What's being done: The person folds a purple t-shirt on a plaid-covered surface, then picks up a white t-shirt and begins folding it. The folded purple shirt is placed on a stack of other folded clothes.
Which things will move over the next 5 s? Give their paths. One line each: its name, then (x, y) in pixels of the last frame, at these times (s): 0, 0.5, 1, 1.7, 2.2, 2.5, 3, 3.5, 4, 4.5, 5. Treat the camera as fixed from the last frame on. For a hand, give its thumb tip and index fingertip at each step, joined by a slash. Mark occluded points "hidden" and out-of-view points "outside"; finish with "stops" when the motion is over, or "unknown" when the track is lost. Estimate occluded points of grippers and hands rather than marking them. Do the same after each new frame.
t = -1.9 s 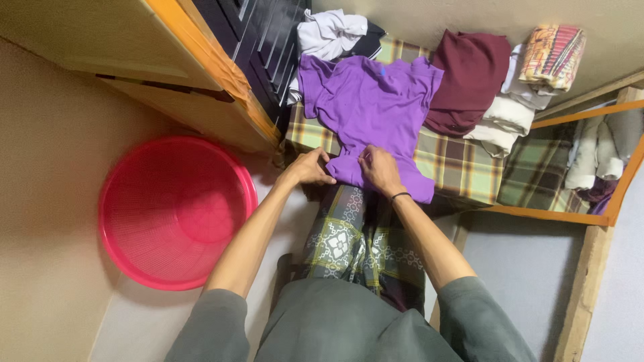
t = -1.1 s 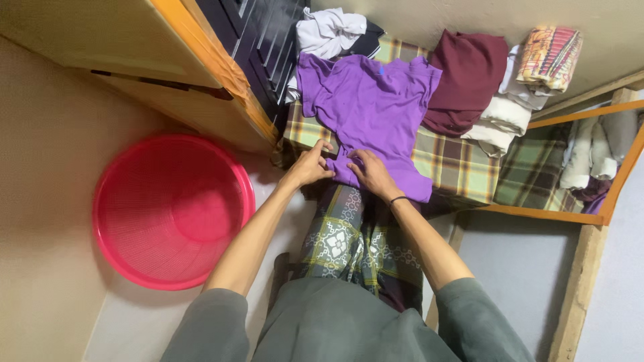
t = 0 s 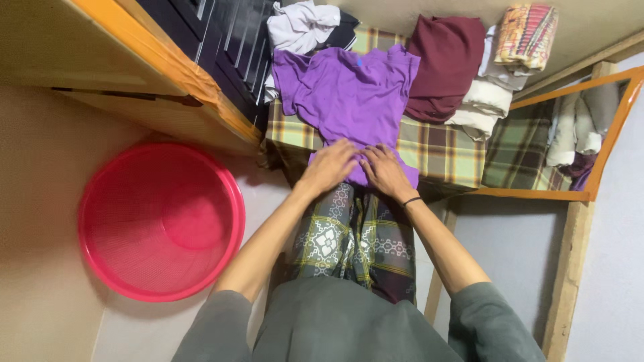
purple t-shirt: (352, 106) (355, 111) (356, 110) (355, 130) (354, 121) (351, 115) (357, 106) (358, 103) (358, 102) (356, 103) (352, 109)
left hand: (357, 163)/(355, 149) (352, 189)/(343, 150) (342, 182)/(352, 166) (331, 206)/(353, 188) (339, 162)/(337, 152) (340, 142)/(335, 133) (338, 112)/(334, 107) (342, 90)/(337, 85) (336, 104)/(328, 83) (335, 136)/(314, 122) (313, 141)/(301, 117)
right hand: (361, 162)/(361, 151) (388, 170)/(389, 157) (381, 192)/(376, 166) (403, 210)/(383, 183) (411, 168)/(412, 160) (409, 143)/(409, 138) (401, 118)/(401, 115) (400, 109)/(402, 102) (409, 108)/(417, 103) (384, 143)/(397, 128) (400, 150)/(411, 132)

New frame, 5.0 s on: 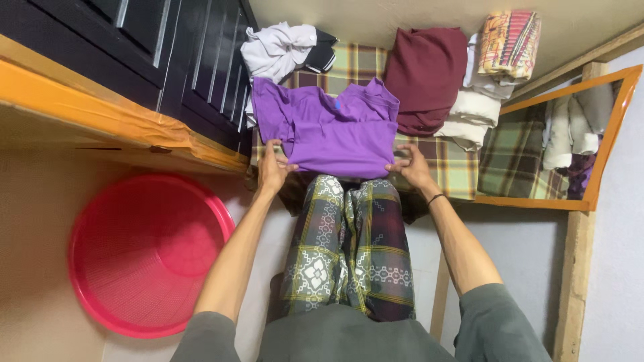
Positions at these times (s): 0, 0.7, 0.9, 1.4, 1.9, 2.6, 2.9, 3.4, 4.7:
left hand: (296, 166)/(281, 143) (346, 150)/(340, 126) (341, 147)/(332, 120) (333, 149)/(311, 121) (291, 130)/(285, 119) (277, 121)/(266, 121) (264, 116)/(257, 115) (289, 110)/(281, 94) (326, 155)/(323, 147)
right hand: (388, 167)/(398, 147) (347, 150)/(346, 125) (350, 147)/(355, 123) (367, 149)/(383, 124) (354, 143)/(354, 125) (301, 145)/(299, 121) (302, 144)/(301, 119) (310, 141)/(311, 120) (334, 119)/(338, 96)

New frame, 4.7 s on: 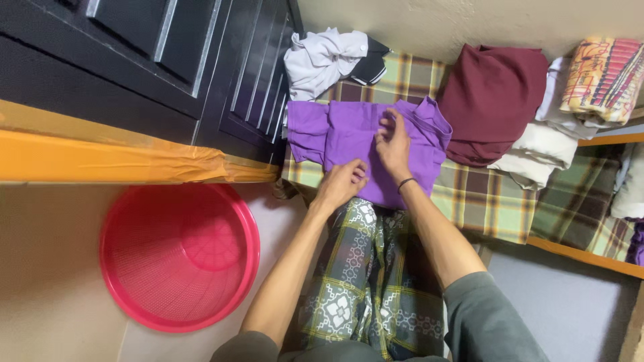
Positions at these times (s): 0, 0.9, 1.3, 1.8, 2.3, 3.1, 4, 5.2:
purple t-shirt: (373, 147) (378, 148) (382, 149) (383, 150) (384, 152) (384, 152) (393, 152) (388, 150)
left hand: (366, 180)/(364, 170) (305, 144)/(296, 146) (326, 134)/(320, 133) (372, 173)/(373, 167) (308, 144)/(306, 130) (315, 137)/(308, 134) (357, 135)/(361, 122) (371, 151)/(370, 126)
right hand: (380, 137)/(388, 112) (335, 159)/(339, 133) (342, 161)/(343, 137) (365, 141)/(364, 133) (343, 156)/(346, 147) (338, 172)/(343, 158) (365, 172)/(377, 154) (392, 158)/(395, 135)

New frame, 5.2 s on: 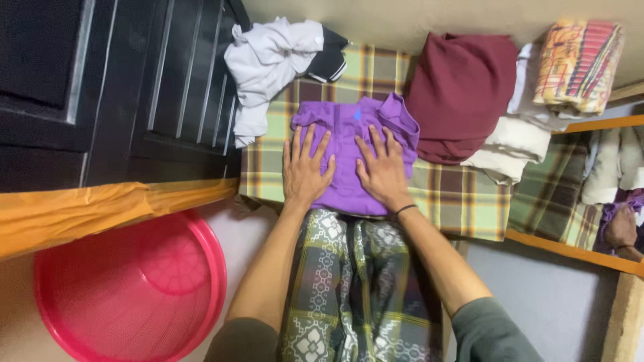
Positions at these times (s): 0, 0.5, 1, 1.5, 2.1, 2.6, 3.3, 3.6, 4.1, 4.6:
left hand: (333, 157)/(329, 129) (331, 157)/(328, 130) (325, 147)/(327, 135) (306, 117)/(302, 109) (298, 142)/(289, 130) (299, 182)/(299, 171) (299, 184)/(298, 179) (299, 187)/(300, 181) (310, 188)/(310, 181) (315, 198)/(319, 193)
right hand: (357, 161)/(358, 136) (358, 171)/(369, 142) (387, 179)/(399, 157) (316, 186)/(311, 176) (313, 188)/(316, 184) (309, 155)/(301, 147) (323, 131)/(325, 126) (321, 136)/(323, 132) (325, 180)/(341, 168) (338, 196)/(342, 179)

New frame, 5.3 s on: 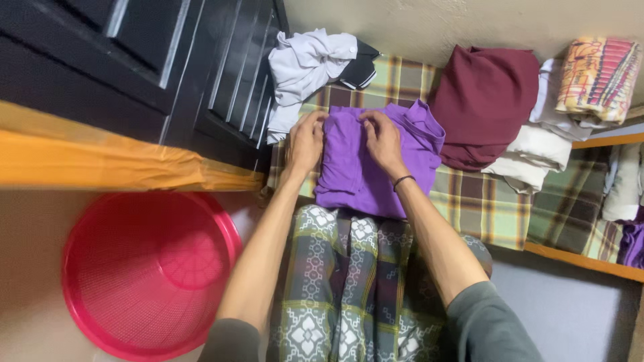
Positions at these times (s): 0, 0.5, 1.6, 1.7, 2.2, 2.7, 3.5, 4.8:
left hand: (318, 123)/(325, 113) (326, 125)/(328, 116) (330, 111)/(329, 99) (332, 123)/(330, 114) (337, 187)/(326, 164) (329, 179)/(330, 181) (321, 192)/(324, 180) (324, 177)/(325, 179)
right hand: (367, 124)/(364, 118) (349, 136)/(346, 129) (367, 127)/(384, 109) (368, 129)/(383, 124) (352, 181)/(365, 169) (366, 197)/(368, 180) (349, 201)/(349, 194) (357, 195)/(347, 178)

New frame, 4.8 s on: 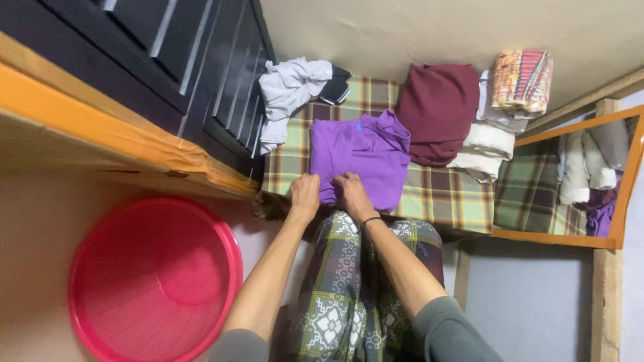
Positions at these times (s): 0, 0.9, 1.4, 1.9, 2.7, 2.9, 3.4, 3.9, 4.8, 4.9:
purple t-shirt: (359, 160) (371, 161) (368, 160) (367, 160) (366, 162) (363, 163) (334, 144) (339, 145) (334, 152) (337, 152)
left hand: (312, 183)/(314, 185) (383, 156)/(385, 147) (415, 142)/(412, 139) (428, 133)/(417, 128) (338, 137)/(322, 123) (334, 140)/(318, 134) (300, 121)/(292, 114) (324, 124)/(324, 115) (343, 122)/(355, 108) (343, 128)/(345, 114)
right hand: (342, 195)/(333, 180) (396, 170)/(408, 149) (402, 166)/(412, 153) (401, 163)/(414, 155) (390, 168)/(399, 153) (390, 165)/(397, 152) (365, 150)/(368, 134) (366, 133)/(375, 122) (369, 134)/(363, 121) (371, 134)/(366, 119)

